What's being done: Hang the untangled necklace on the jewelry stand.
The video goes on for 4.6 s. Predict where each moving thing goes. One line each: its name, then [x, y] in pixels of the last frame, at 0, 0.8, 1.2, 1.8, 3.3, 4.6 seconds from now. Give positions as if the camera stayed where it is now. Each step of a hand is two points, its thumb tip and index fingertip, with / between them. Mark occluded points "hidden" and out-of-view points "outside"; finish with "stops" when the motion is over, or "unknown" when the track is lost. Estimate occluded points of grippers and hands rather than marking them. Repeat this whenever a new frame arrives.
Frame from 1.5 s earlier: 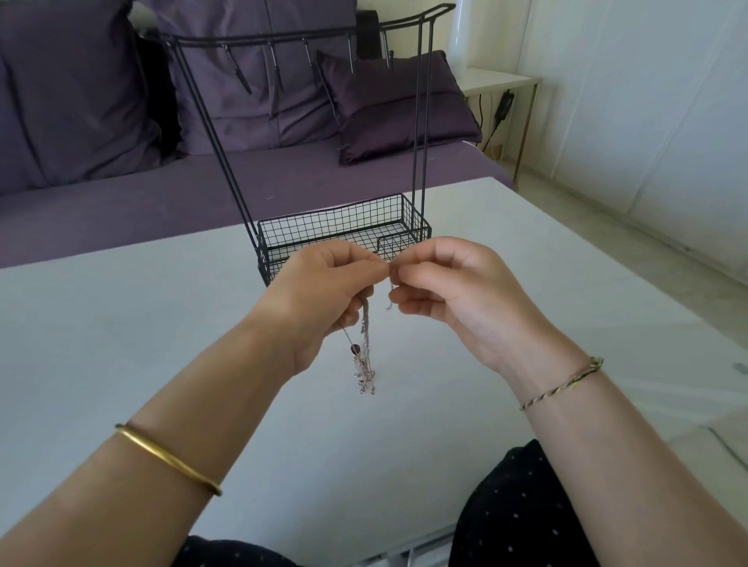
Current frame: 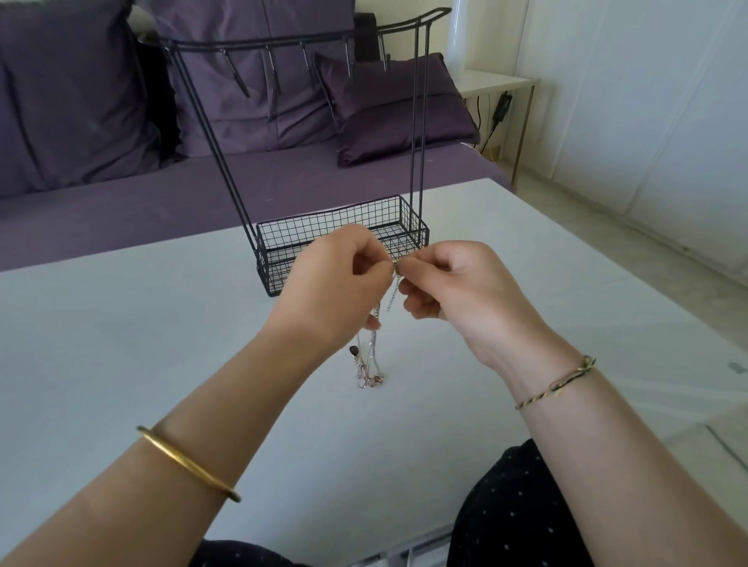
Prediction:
left hand: [380, 263]/[387, 272] [386, 270]/[386, 274] [388, 268]/[394, 273] [389, 272]/[396, 278] [379, 259]/[387, 268] [389, 288]/[388, 287]
right hand: [399, 264]/[395, 278] [398, 269]/[391, 275] [406, 271]/[391, 268] [404, 257]/[399, 274] [399, 265]/[395, 270] [420, 238]/[417, 245]

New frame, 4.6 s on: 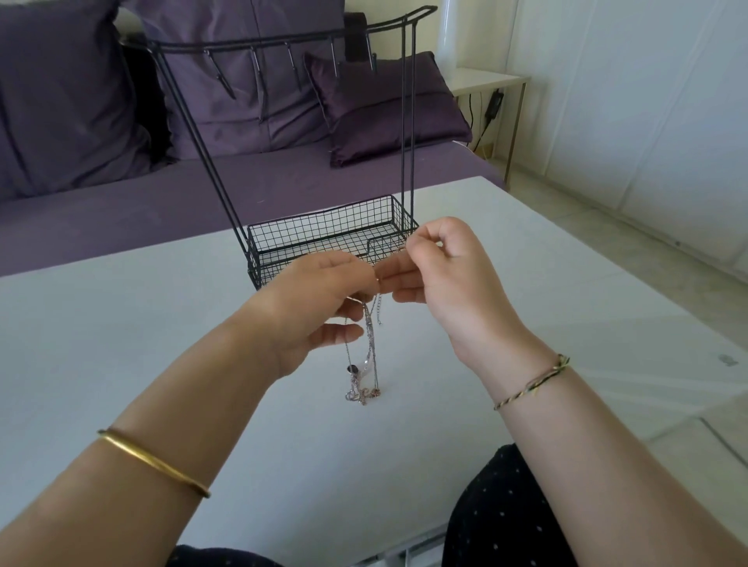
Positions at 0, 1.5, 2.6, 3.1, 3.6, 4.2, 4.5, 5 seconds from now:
tangled thin chain necklaces with dark pendant: [366, 353] [365, 348] [365, 351] [362, 354] [384, 346] [386, 343] [390, 344] [400, 354]
left hand: [379, 289]/[377, 288] [358, 264]/[360, 265] [362, 290]/[379, 285] [375, 273]/[384, 274] [373, 280]/[383, 276] [388, 292]/[384, 291] [375, 285]/[374, 291] [347, 282]/[354, 291]
right hand: [409, 238]/[405, 246] [382, 277]/[362, 280] [394, 274]/[392, 280] [386, 272]/[384, 276] [408, 259]/[406, 261] [428, 253]/[430, 252] [433, 253]/[433, 254] [448, 253]/[448, 254]

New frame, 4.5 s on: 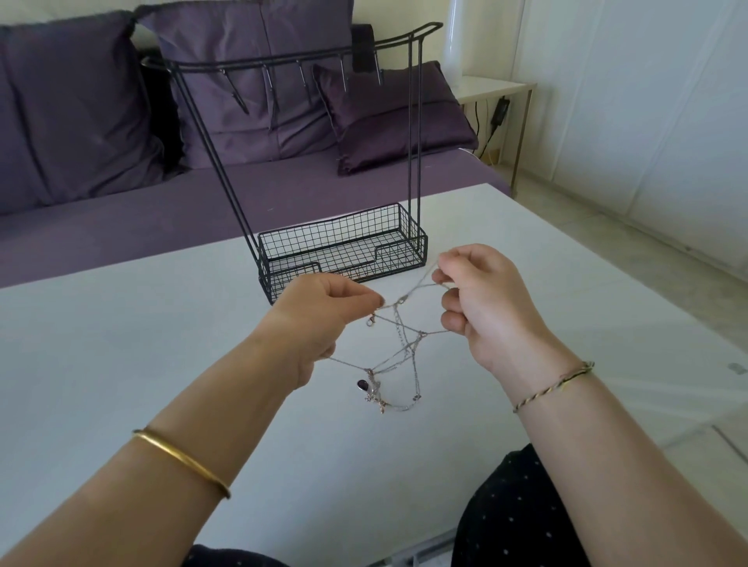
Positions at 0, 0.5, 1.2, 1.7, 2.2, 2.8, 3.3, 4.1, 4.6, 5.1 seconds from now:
tangled thin chain necklaces with dark pendant: [397, 351] [407, 360] [388, 348] [392, 367] [372, 350] [396, 347] [392, 339] [386, 324] [371, 319] [388, 312]
left hand: [383, 293]/[381, 298] [356, 289]/[362, 299] [338, 344]/[320, 355] [399, 341]/[403, 316] [357, 278]/[362, 278] [334, 273]/[336, 273] [265, 285]/[277, 276] [312, 240]/[329, 267] [293, 215]/[368, 263] [315, 126]/[384, 209]
right hand: [440, 262]/[439, 262] [454, 262]/[454, 262] [472, 298]/[458, 273] [437, 303]/[412, 283] [427, 315]/[415, 295] [442, 317]/[439, 318] [447, 336]/[447, 339] [437, 309]/[439, 336] [420, 280]/[415, 313] [436, 295]/[434, 308]

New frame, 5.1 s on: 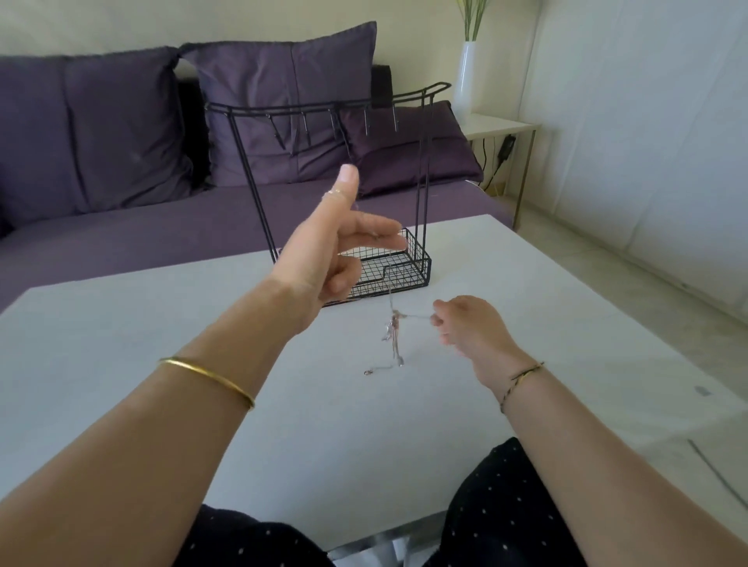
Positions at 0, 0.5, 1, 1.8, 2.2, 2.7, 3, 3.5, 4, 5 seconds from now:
tangled thin chain necklaces with dark pendant: [394, 320] [368, 336] [377, 273] [397, 373] [416, 382] [384, 338] [390, 342] [400, 343] [400, 334] [407, 342]
left hand: [346, 169]/[396, 235] [399, 120]/[418, 194] [335, 33]/[365, 108] [378, 361]/[378, 341] [371, 334]/[377, 333] [365, 338]/[362, 335] [353, 336]/[353, 333] [370, 338]/[376, 334] [361, 328]/[368, 332] [344, 338]/[351, 330]
right hand: [436, 310]/[434, 321] [411, 245]/[399, 258] [371, 298]/[369, 305] [374, 348]/[372, 352] [381, 330]/[381, 337] [397, 315]/[398, 326] [404, 314]/[404, 326] [414, 299]/[412, 310] [426, 294]/[426, 306] [477, 287]/[470, 296]

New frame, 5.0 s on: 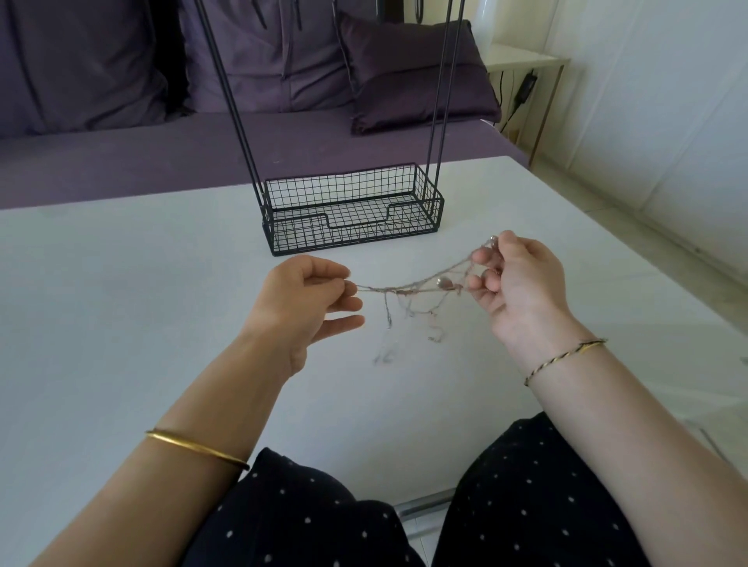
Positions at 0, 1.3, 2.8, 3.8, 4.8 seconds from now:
tangled thin chain necklaces with dark pendant: [415, 292] [370, 330] [393, 315] [388, 320] [391, 307]
left hand: [338, 285]/[348, 276] [271, 297]/[301, 291] [385, 294]/[390, 299] [336, 284]/[354, 283] [347, 288]/[356, 262]
right hand: [503, 230]/[495, 240] [454, 283]/[452, 292] [440, 302]/[439, 308] [523, 292]/[528, 302] [479, 317]/[474, 318]

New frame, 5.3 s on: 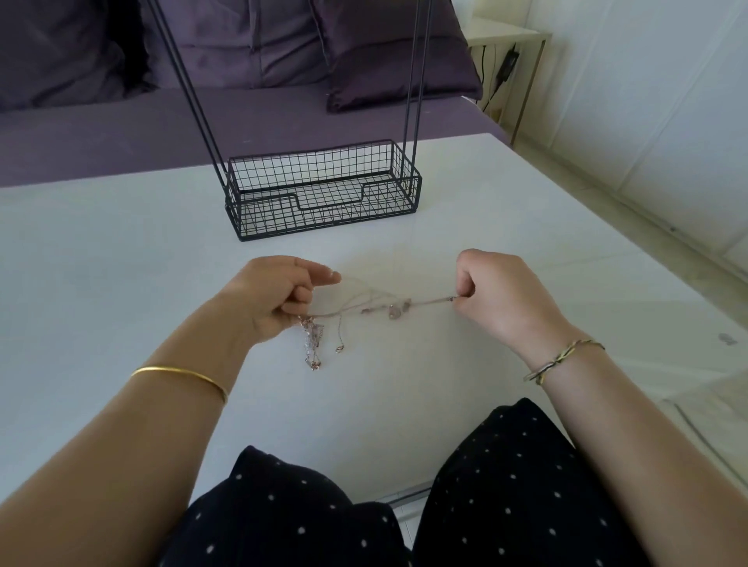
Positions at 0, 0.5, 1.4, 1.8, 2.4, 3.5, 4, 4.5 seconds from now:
tangled thin chain necklaces with dark pendant: [360, 307] [370, 303] [361, 310] [358, 310] [363, 292] [386, 260] [373, 274] [376, 294]
left hand: [306, 295]/[327, 279] [347, 278]/[354, 277] [349, 301]/[350, 296] [349, 295]/[349, 299] [339, 264]/[347, 271] [398, 226]/[393, 230] [376, 237]/[373, 238] [379, 263]/[375, 269]
right hand: [468, 296]/[464, 294] [445, 280]/[426, 273] [375, 297]/[362, 291] [374, 286]/[373, 294] [376, 286]/[374, 289] [413, 209]/[408, 196] [402, 220]/[397, 215] [385, 247]/[383, 258]

